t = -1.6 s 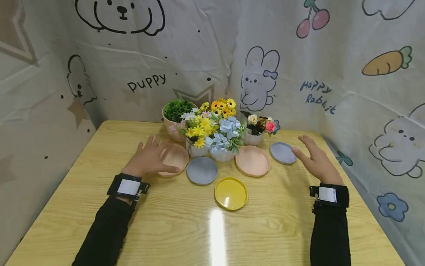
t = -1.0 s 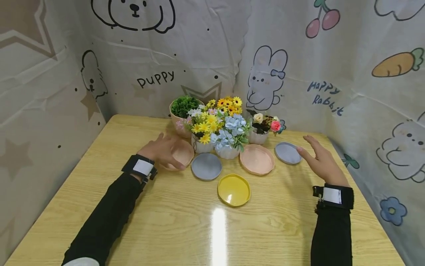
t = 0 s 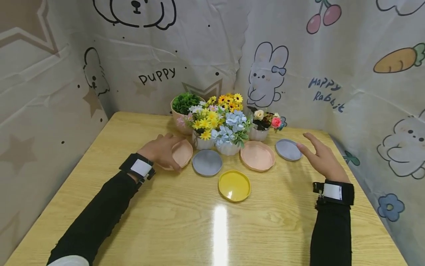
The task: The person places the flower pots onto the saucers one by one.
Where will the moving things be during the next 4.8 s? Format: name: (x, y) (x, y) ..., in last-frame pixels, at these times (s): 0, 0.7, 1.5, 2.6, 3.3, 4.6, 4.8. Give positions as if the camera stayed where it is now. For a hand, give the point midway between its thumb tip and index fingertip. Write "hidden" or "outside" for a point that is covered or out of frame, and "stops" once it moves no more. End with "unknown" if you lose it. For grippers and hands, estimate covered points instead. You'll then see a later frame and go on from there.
pink scalloped saucer: (176, 154) (170, 178) (174, 203) stops
left hand: (180, 155) (176, 176) (181, 202) (180, 167) (175, 115) stops

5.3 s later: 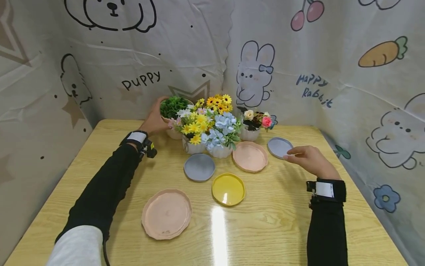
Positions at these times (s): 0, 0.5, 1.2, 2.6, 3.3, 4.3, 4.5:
pink scalloped saucer: (167, 214) (167, 214) (167, 214) (167, 214) (167, 214) (167, 214) (159, 220)
pink pot with green plant: (175, 117) (174, 116) (158, 114) (159, 154) (164, 185) (159, 199) (152, 197)
left hand: (168, 112) (167, 113) (155, 111) (150, 151) (155, 181) (151, 193) (144, 191)

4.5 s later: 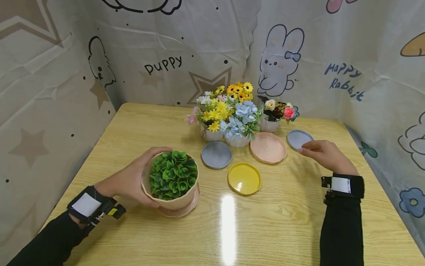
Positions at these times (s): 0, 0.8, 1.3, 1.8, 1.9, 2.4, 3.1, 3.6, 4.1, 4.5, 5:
pink scalloped saucer: (177, 202) (166, 200) stops
pink pot with green plant: (171, 181) (158, 178) stops
pink scalloped saucer: (268, 148) (268, 148) (268, 148) (268, 148) (268, 148) (268, 148) (266, 145) (254, 157) (228, 176) (214, 195) (211, 201)
left hand: (164, 175) (148, 163) (174, 157) (175, 161) (174, 161) unknown
right hand: (292, 148) (291, 147) (278, 143) (259, 141) (255, 142) (253, 144) (252, 141) (241, 153) (217, 175) (204, 196) (200, 202)

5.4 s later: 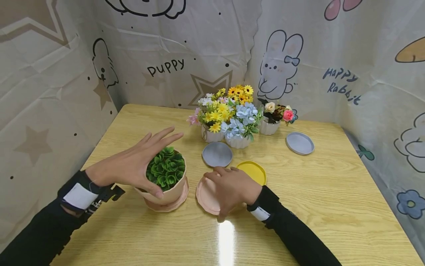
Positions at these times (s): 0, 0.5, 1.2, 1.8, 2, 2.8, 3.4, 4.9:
white pot with blue flowers: (240, 126) (240, 126) (240, 126) (240, 126) (240, 126) (240, 125) (245, 123) (218, 180)
right hand: (206, 195) (228, 161) (246, 138) (238, 130) (235, 129) (233, 126) (239, 127) (216, 172)

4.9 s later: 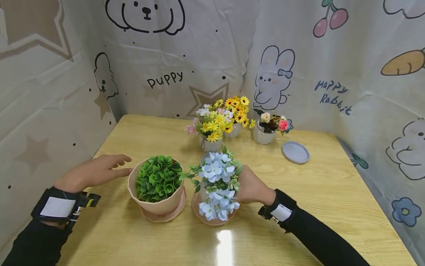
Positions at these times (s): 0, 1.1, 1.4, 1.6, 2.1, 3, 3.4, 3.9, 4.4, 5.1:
white pot with blue flowers: (216, 188) (213, 197) stops
yellow saucer: (247, 184) (247, 184) (247, 184) (247, 184) (244, 185) (254, 203) stops
left hand: (132, 164) (132, 165) (133, 166) (133, 165) (132, 167) (133, 166) (133, 167) (133, 167) (129, 168) (125, 170)
right hand: (214, 179) (212, 194) (212, 196) (224, 191) (232, 184) (242, 202) (247, 174) (264, 137) (263, 129) (258, 126)

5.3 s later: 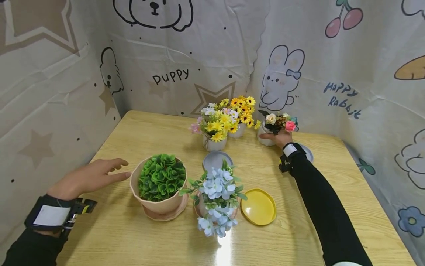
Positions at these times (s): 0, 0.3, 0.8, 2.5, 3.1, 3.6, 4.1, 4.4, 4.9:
white pot with roses: (273, 129) (273, 130) (280, 132) (268, 193) (268, 195) stops
right hand: (262, 125) (262, 128) (266, 127) (256, 189) unknown

